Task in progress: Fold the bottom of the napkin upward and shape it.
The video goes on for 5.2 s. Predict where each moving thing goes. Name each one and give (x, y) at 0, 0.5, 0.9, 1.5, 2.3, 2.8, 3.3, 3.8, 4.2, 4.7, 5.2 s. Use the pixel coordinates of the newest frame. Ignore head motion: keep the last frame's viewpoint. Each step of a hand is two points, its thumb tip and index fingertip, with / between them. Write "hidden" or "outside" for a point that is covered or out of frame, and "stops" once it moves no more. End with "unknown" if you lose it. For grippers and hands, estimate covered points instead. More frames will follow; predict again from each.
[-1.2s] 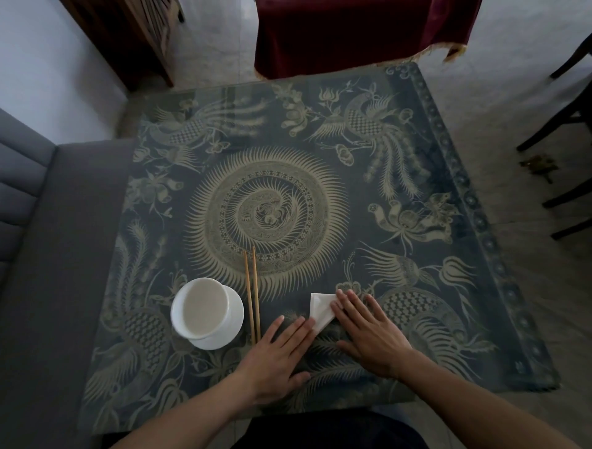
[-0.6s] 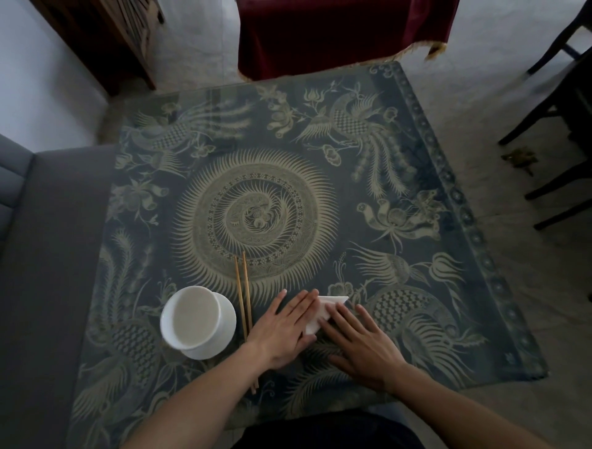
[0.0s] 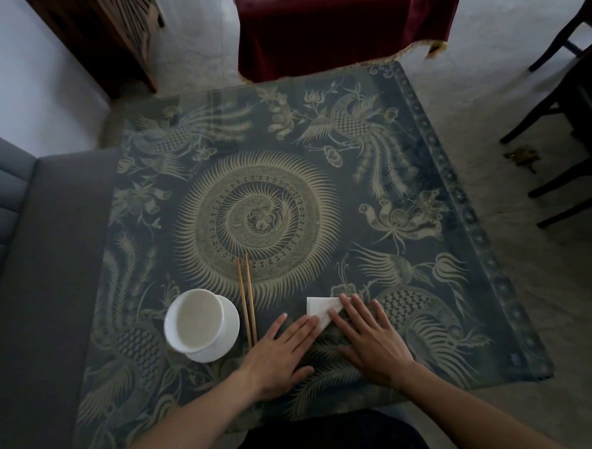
white paper napkin: (320, 310) (320, 310) (320, 310) (324, 315) (320, 319) (318, 312) (317, 323) stops
left hand: (313, 363)/(316, 322) (311, 348)/(314, 309) (315, 342)/(317, 303) (319, 303)/(322, 282) (315, 306)/(311, 302) (308, 303)/(309, 295) (305, 309)/(306, 305) (307, 314)/(305, 310) (300, 347)/(310, 313) (299, 365)/(316, 323) (299, 365)/(314, 319)
right hand: (340, 345)/(336, 307) (341, 344)/(337, 306) (350, 343)/(344, 307) (342, 317)/(346, 291) (323, 311)/(332, 287) (327, 308)/(334, 305) (331, 316)/(330, 314) (330, 329)/(328, 318) (327, 357)/(325, 324) (340, 372)/(325, 333) (339, 366)/(326, 325)

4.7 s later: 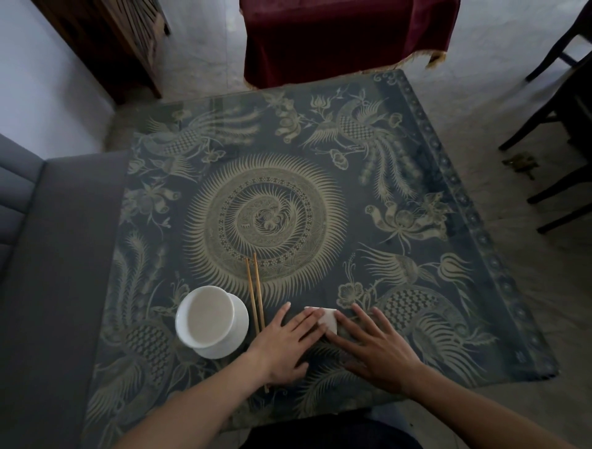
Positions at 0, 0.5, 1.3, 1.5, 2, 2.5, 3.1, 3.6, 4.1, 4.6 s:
white paper napkin: (327, 318) (324, 319) (327, 319) (327, 320) (329, 320) (324, 321) (326, 324) (315, 301) (292, 309) (279, 311)
left hand: (308, 362)/(325, 320) (308, 362)/(323, 317) (305, 368)/(323, 320) (302, 368)/(325, 320) (323, 326)/(325, 313) (319, 312)/(316, 302) (320, 312)/(315, 306) (310, 312)/(306, 309) (289, 319)/(287, 318) (275, 319)/(273, 319)
right hand: (348, 368)/(333, 330) (348, 363)/(334, 323) (356, 355)/(332, 325) (356, 356)/(332, 326) (345, 349)/(333, 331) (334, 328)/(332, 324) (327, 319)/(335, 319) (317, 307)/(320, 304) (299, 306)/(301, 309) (289, 311)/(288, 308)

